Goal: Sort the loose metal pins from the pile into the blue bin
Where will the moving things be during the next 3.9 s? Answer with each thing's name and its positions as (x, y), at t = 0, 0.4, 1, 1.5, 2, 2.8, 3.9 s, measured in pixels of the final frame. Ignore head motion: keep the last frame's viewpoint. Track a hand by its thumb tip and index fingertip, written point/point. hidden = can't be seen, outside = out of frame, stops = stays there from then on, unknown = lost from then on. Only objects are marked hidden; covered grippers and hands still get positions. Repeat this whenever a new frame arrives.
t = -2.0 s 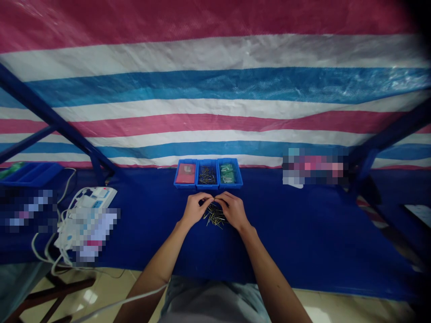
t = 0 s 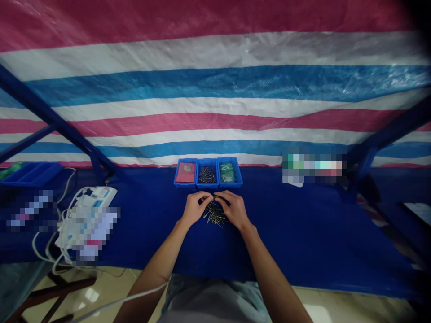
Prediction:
right hand: (217, 198)/(213, 195) (218, 197)/(213, 198) (218, 196)/(217, 203) (218, 195)/(221, 207) (217, 197)/(214, 195) (217, 197)/(219, 206) (219, 196)/(215, 199)

